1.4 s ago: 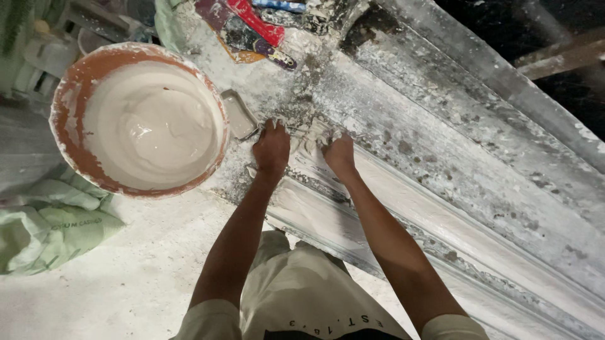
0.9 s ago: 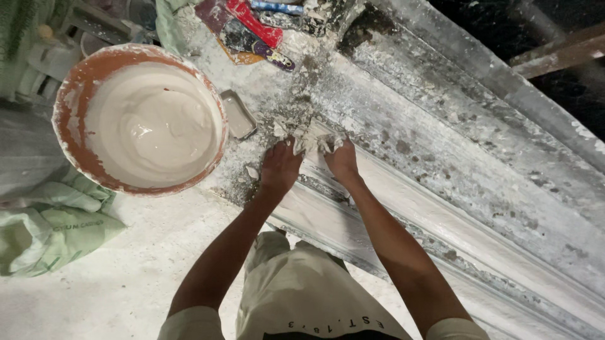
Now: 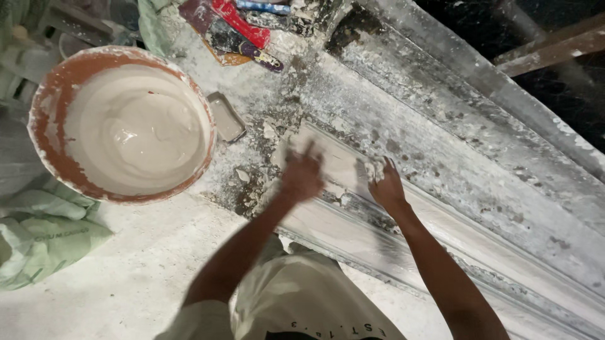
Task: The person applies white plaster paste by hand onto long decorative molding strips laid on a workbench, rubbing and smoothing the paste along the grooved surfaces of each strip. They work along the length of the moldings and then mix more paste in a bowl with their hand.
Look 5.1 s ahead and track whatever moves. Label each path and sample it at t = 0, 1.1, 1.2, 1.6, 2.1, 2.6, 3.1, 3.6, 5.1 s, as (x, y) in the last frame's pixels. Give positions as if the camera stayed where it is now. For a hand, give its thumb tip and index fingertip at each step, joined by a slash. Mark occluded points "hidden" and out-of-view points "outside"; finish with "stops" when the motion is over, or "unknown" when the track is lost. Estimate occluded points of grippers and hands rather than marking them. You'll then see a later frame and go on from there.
orange bowl of white plaster: (122, 125) (122, 125) (122, 125) (122, 125) (122, 125) (122, 125) (122, 125) (122, 125) (167, 112)
left hand: (328, 176)/(324, 152) (289, 154)/(285, 128) (287, 168)/(283, 142) (289, 215)/(275, 196) (291, 257)/(278, 246) (275, 251)/(261, 239) (290, 235)/(276, 229) (280, 218)/(271, 216) (103, 112)/(101, 109)
right hand: (364, 173)/(357, 157) (281, 154)/(295, 129) (287, 158)/(303, 132) (389, 210)/(401, 184) (264, 129)/(250, 99) (290, 86)/(293, 75) (282, 142)/(296, 119) (416, 206)/(421, 187) (182, 133)/(188, 126)

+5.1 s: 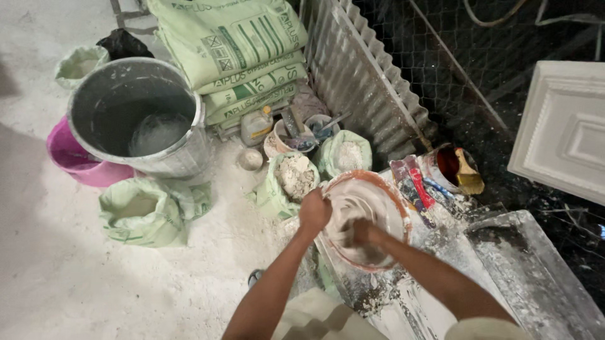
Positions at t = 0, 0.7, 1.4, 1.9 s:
left hand: (327, 197)/(324, 194) (324, 202)/(320, 201) (324, 212)/(320, 213) (327, 214)/(322, 215)
right hand: (339, 230)/(345, 228) (330, 232)/(336, 233) (343, 231)/(348, 233) (335, 240)/(337, 243)

